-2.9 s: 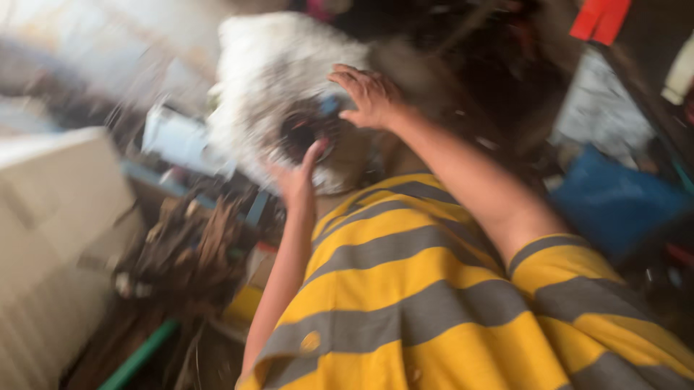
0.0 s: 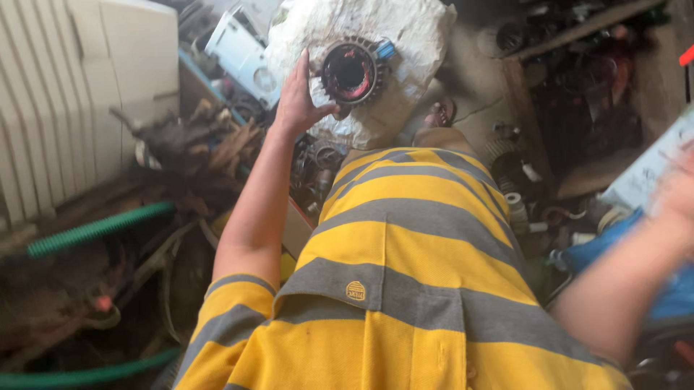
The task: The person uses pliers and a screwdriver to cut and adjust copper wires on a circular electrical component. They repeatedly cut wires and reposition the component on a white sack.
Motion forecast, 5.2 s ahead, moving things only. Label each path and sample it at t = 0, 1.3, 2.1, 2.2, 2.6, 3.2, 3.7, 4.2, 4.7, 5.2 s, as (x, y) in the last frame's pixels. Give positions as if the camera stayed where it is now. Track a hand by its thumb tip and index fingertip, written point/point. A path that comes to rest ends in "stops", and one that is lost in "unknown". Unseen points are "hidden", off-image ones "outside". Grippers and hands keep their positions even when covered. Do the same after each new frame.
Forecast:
round finned motor stator with copper windings: (351, 73) (368, 75) (364, 75) (362, 76) (362, 75) (361, 74) (359, 72) (366, 75) stops
red-handled screwdriver: hidden (387, 110) (383, 105) (384, 106) (390, 121) (392, 99) (371, 84) (388, 107) (387, 103) (393, 113)
left hand: (335, 112)/(302, 52) (367, 119)/(330, 54) (349, 97)/(334, 46) (345, 104)/(333, 46) (360, 107)/(331, 44) (369, 98)/(357, 93) (366, 105)/(357, 77) (366, 115)/(329, 46) (368, 112)/(329, 38) (367, 105)/(328, 48)
right hand: (682, 121)/outside (399, 131)/(391, 114) (393, 110)/(388, 103) (395, 114)/(389, 106) (398, 138)/(396, 121) (399, 119)/(399, 102) (362, 97)/(384, 79) (398, 125)/(395, 117) (395, 119)/(392, 108) (394, 125)/(399, 100)

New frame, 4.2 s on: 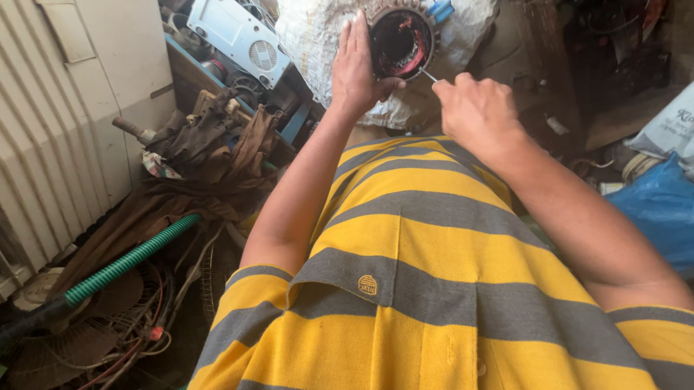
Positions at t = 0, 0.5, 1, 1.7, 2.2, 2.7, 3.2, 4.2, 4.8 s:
round finned motor stator with copper windings: (400, 42) (403, 44) (392, 46) (377, 40) (388, 43) (396, 50) (401, 45) (391, 48) (396, 55)
red-handled screwdriver: (435, 80) (423, 73) (437, 85) (395, 46) (406, 46) (433, 19) (451, 84) (438, 88) (417, 82)
left hand: (401, 89)/(355, 11) (406, 86)/(356, 2) (399, 77)/(351, 13) (388, 78)/(342, 10) (396, 77)/(349, 28) (390, 68)/(363, 33) (406, 72)/(401, 58) outside outside/(353, 2)
right hand: (449, 100)/(443, 91) (435, 91)/(428, 77) (439, 99)/(442, 69) (393, 77)/(402, 33) (400, 64)/(410, 19) (413, 40)/(449, 18) (448, 94)/(458, 81) (434, 95)/(445, 85) (419, 83)/(433, 98)

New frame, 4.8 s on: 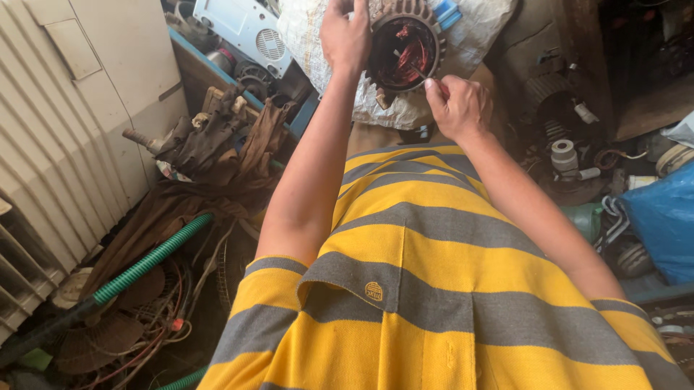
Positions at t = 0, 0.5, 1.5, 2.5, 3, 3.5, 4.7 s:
round finned motor stator with copper windings: (403, 52) (403, 61) (395, 53) (389, 43) (386, 35) (401, 49) (405, 61)
red-handled screwdriver: (426, 80) (437, 90) (399, 65) (398, 43) (405, 54) (516, 3) (438, 107)
left hand: outside (363, 8)/(358, 19) (394, 67)/(384, 62) (396, 73)/(379, 26) (374, 39)/(366, 17) (386, 48)/(376, 36) (382, 94)/(352, 77)
right hand: (427, 83)/(443, 97) (425, 93)/(439, 95) (412, 86)/(423, 54) (391, 63)/(422, 34) (407, 60)/(406, 58) (482, 11)/outside (449, 119)/(442, 104)

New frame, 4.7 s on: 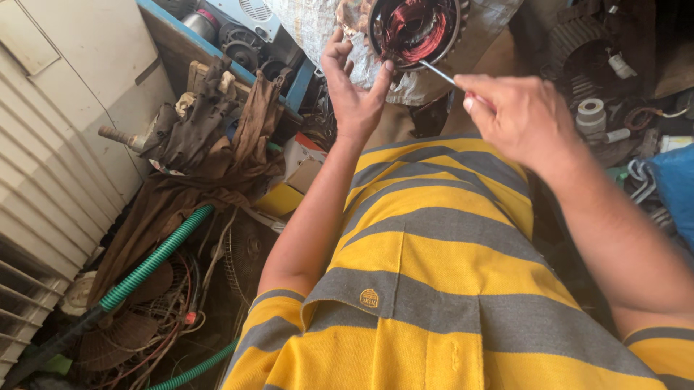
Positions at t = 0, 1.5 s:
red-handled screwdriver: (455, 83) (446, 60)
left hand: (388, 66)/(352, 46) (389, 17)/outside
right hand: (468, 99)/(460, 79) (462, 89)/(455, 62)

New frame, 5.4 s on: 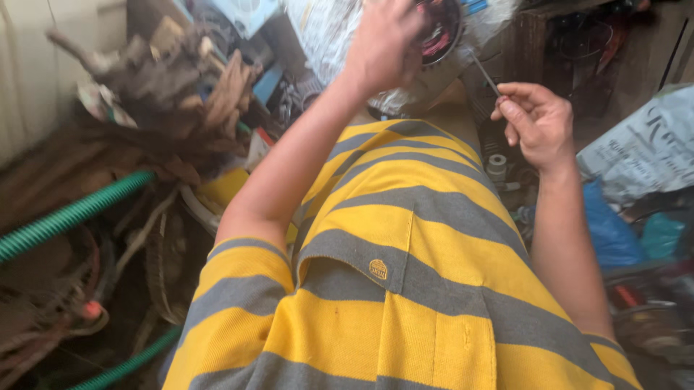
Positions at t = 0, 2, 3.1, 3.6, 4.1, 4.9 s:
round finned motor stator with copper windings: (436, 28) (412, 8) (405, 10) (409, 10) (417, 16) (419, 13)
orange-handled cutting pliers: hidden hidden (408, 67) (426, 10) (494, 26) (487, 59)
left hand: (410, 46)/(421, 24) (419, 25)/(413, 13) (394, 36)/(390, 29) (406, 52)/outside (415, 63)/outside (427, 32)/(416, 19)

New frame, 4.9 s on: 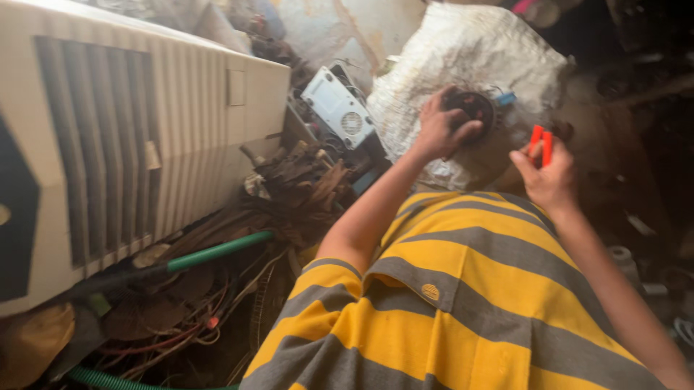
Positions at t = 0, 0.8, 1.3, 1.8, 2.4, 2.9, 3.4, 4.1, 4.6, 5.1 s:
round finned motor stator with copper windings: (472, 114) (466, 116) (465, 123) (465, 129) (476, 123) (467, 122) stops
orange-handled cutting pliers: (540, 139) (521, 160) (513, 161) (489, 159) (518, 157) (489, 158) (487, 161) stops
right hand: (514, 154)/(529, 154) (513, 169)/(511, 157) (511, 182)/(504, 171) (494, 182)/(481, 166) (517, 183)/(506, 160) (495, 188)/(482, 166) (492, 191)/(477, 170) stops

